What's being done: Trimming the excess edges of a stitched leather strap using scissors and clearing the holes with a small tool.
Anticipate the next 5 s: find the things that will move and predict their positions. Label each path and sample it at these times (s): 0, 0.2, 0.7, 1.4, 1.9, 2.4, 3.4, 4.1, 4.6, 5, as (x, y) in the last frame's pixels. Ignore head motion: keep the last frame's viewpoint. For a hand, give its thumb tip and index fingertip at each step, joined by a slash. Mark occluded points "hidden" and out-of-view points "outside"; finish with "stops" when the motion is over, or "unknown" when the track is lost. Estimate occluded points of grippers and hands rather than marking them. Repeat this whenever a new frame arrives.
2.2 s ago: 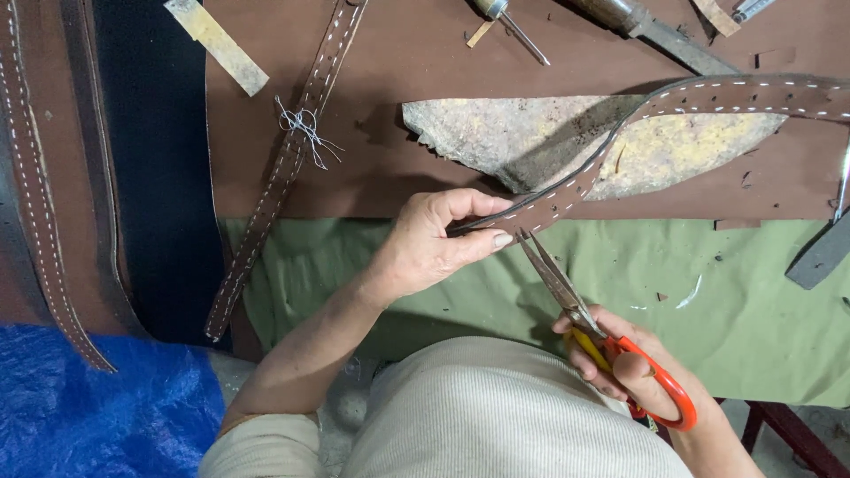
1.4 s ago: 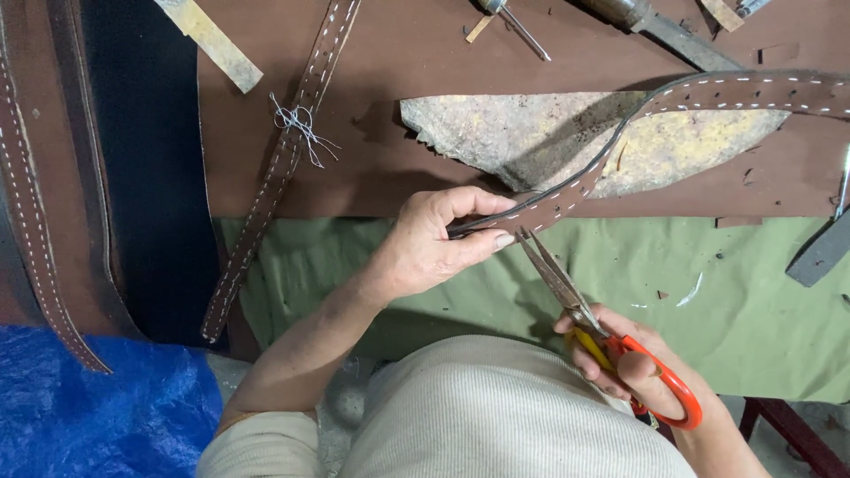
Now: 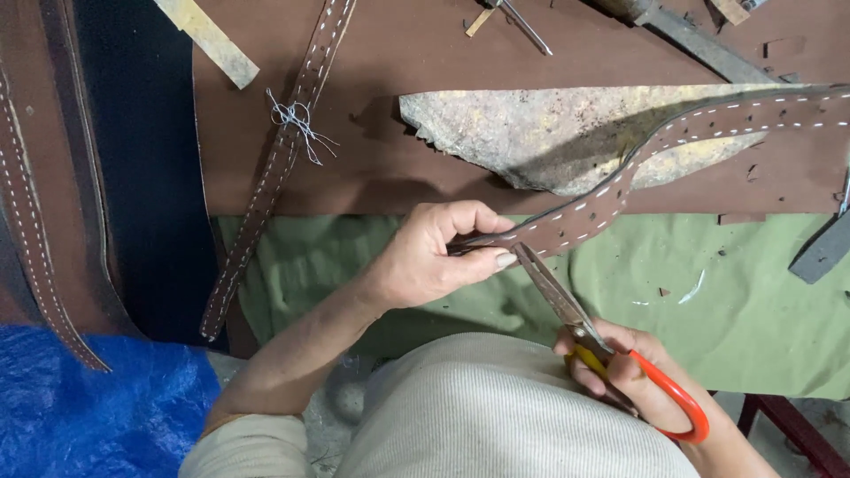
brown leather strap with white stitching: (637, 157) (638, 145) (637, 123) (645, 142) (658, 150) (643, 141) (658, 121) (673, 160) (667, 159) (644, 158)
scissors with red and yellow handles: (596, 344) (598, 340) (599, 339) (598, 332) (601, 347) (606, 348) (597, 345) (615, 347) (607, 344) (603, 343)
left hand: (512, 259)/(516, 237) (521, 252)/(526, 241) (511, 249)/(513, 236) (504, 256)/(511, 249) (533, 282)/(535, 276) (519, 265)/(526, 248) (519, 245)/(519, 238) (520, 253)/(525, 265) (517, 240)/(517, 254) (516, 243)/(505, 252)
right hand: (630, 359)/(559, 362) (635, 367)/(560, 352) (613, 365)/(570, 359) (599, 357)/(588, 365) (617, 377)/(570, 362) (613, 371)/(580, 367) (593, 363)/(565, 365) (635, 368)/(577, 359) (611, 357)/(577, 368) (590, 373)/(589, 366)

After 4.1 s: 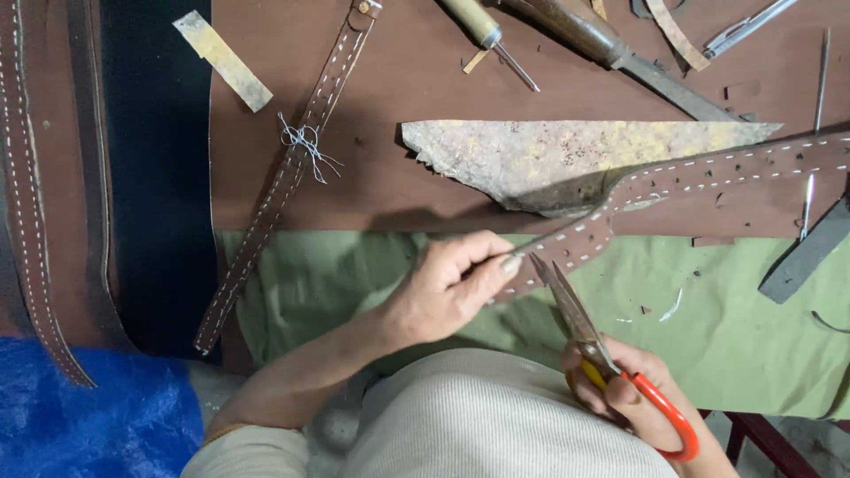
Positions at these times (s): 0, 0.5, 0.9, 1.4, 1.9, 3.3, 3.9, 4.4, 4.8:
brown leather strap with white stitching: (644, 185) (638, 183) (619, 182) (617, 179) (619, 166) (625, 159) (629, 155) (643, 143) (729, 143)
scissors with red and yellow handles: (600, 358) (594, 358) (590, 357) (587, 350) (576, 341) (590, 355) (594, 358) (600, 350) (681, 280)
left hand: (511, 267)/(516, 279) (508, 254)/(508, 267) (507, 256)/(497, 266) (507, 252)/(490, 270) (499, 245)/(482, 265) (504, 252)/(499, 266) (508, 257)/(504, 267) (499, 227)/(501, 238) (481, 200)/(468, 217)
right hand: (619, 376)/(566, 372) (597, 369)/(566, 382) (578, 386)/(577, 380) (570, 381)/(578, 373) (553, 369)/(568, 341) (606, 378)/(559, 376) (604, 384)/(565, 380) (588, 367)/(571, 356) (665, 316)/(683, 271)

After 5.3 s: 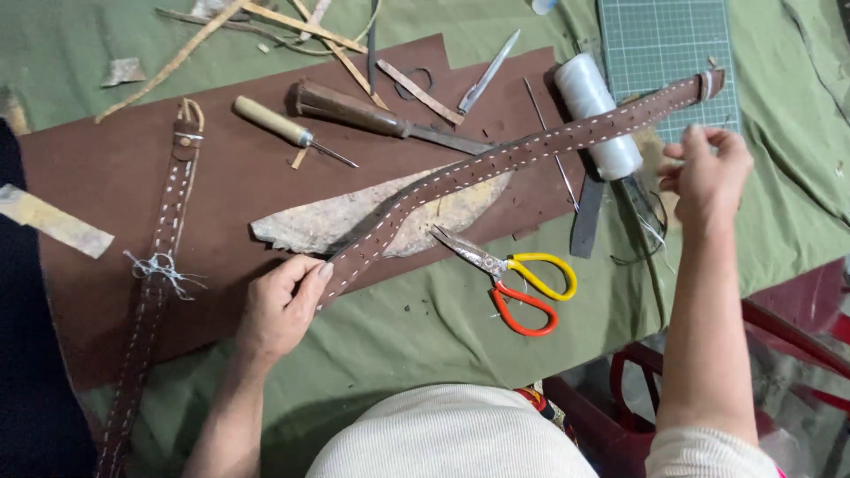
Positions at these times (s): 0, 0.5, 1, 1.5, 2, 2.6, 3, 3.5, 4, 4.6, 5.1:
brown leather strap with white stitching: (511, 155) (522, 148) (571, 143) (545, 137) (521, 197) (442, 191) stops
small awl with light wooden handle: (292, 131) (292, 131) (292, 131) (292, 131) (292, 131) (458, 241) (440, 281) (425, 303) (411, 277) (408, 276) (404, 271)
left hand: (324, 269)/(323, 282) (330, 260)/(327, 276) (372, 236)/(364, 252) (348, 208)/(335, 225) (393, 242)/(390, 219) (352, 257)/(357, 229) (352, 237)/(334, 242) (346, 232)/(334, 246) (350, 230)/(356, 233) (350, 227)/(356, 230) (348, 222)/(351, 232)
right hand: (695, 127)/(692, 133) (687, 87)/(702, 85) (712, 93)/(731, 94) (693, 103)/(697, 98) (363, 149)/(362, 129) (449, 264)/(441, 223) (451, 305)/(435, 269) (445, 328)/(437, 322) (419, 288)/(411, 262) (414, 285)/(408, 260) (409, 277)/(400, 256)

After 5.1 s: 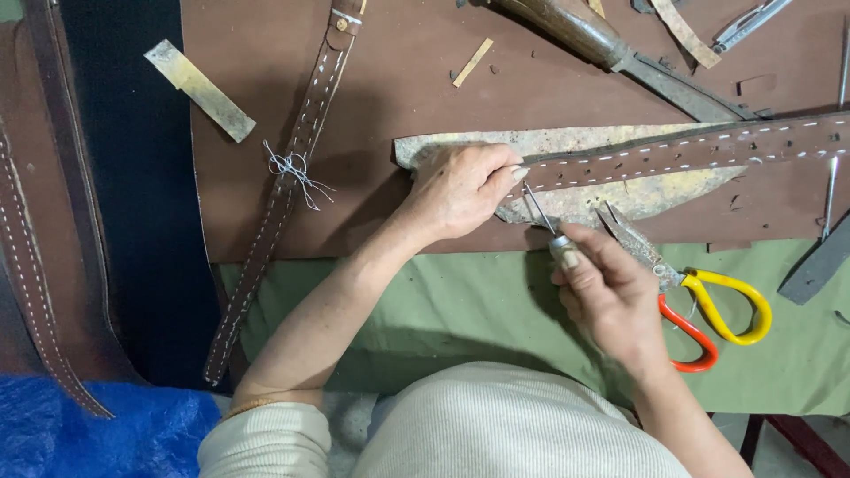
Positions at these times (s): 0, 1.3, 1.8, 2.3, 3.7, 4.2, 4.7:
brown leather strap with white stitching: (664, 155) (687, 133) (677, 140) (672, 128) (631, 126) stops
left hand: (516, 169)/(514, 181) (518, 170)/(521, 170) (513, 170)/(520, 170) (512, 167)/(520, 171) (516, 190)/(509, 195) stops
right hand: (566, 256)/(561, 226) (555, 264)/(562, 232) (556, 260)/(553, 231) (568, 254)/(567, 223) (575, 253)/(563, 230) (569, 267)/(591, 242) (574, 285)/(588, 248)

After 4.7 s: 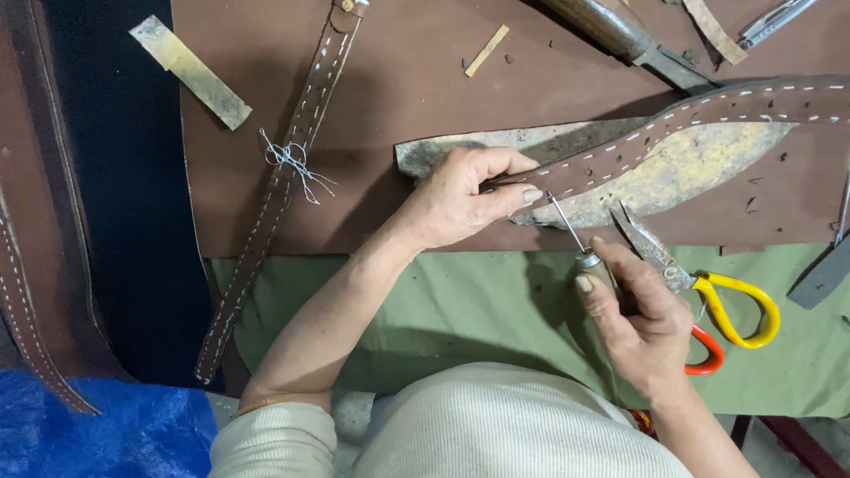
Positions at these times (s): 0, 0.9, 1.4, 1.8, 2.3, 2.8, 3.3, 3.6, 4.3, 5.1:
brown leather strap with white stitching: (660, 126) (667, 125) (674, 125) (670, 110) (645, 92) (644, 97) (644, 103) (642, 104) (646, 104) (649, 108)
small awl with light wooden handle: (588, 262) (591, 249) (570, 233) (574, 243) (577, 239) (577, 240) (577, 241) (574, 243) (571, 239) (581, 243)
left hand: (530, 192)/(543, 173) (528, 191)/(535, 185) (524, 188)/(528, 186) (525, 183)/(533, 168) (534, 179)/(548, 146) (533, 183)/(545, 147) (534, 190)/(548, 157) (534, 187)/(548, 154) stops
right hand: (587, 287)/(602, 249) (597, 269)/(589, 232) (577, 270)/(578, 230) (581, 254)/(575, 221) (589, 247)/(578, 219) (559, 254)/(582, 223) (557, 256)/(577, 226) (566, 257)/(571, 231) (567, 249)/(571, 224) (555, 256)/(598, 224)

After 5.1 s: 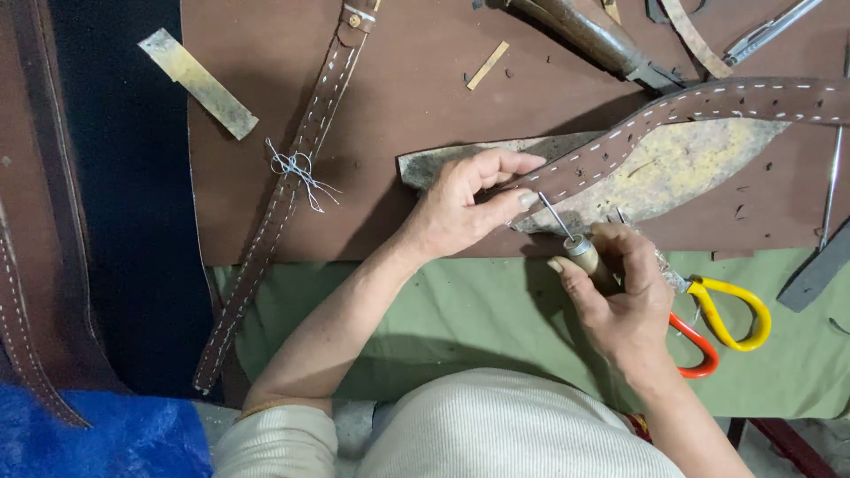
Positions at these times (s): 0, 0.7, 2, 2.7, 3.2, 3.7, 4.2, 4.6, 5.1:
brown leather strap with white stitching: (645, 119) (644, 137) (646, 144) (655, 133) (656, 132) (656, 121) (656, 130) (663, 146) (652, 145)
small awl with light wooden handle: (580, 250) (570, 249) (570, 253) (564, 269) (573, 251) (572, 266) (575, 261) (572, 265) (574, 271)
left hand: (533, 198)/(545, 162) (530, 190)/(551, 157) (515, 197)/(536, 175) (545, 215)/(549, 188) (539, 209)/(529, 206) (546, 210)/(552, 150) (543, 217)/(555, 175) stops
right hand: (555, 263)/(597, 230) (570, 257)/(561, 260) (549, 262)/(582, 245) (578, 270)/(542, 277) (554, 263)/(576, 239) (591, 257)/(550, 272) (554, 280)/(567, 244) (569, 274)/(549, 268) (590, 272)/(552, 283)

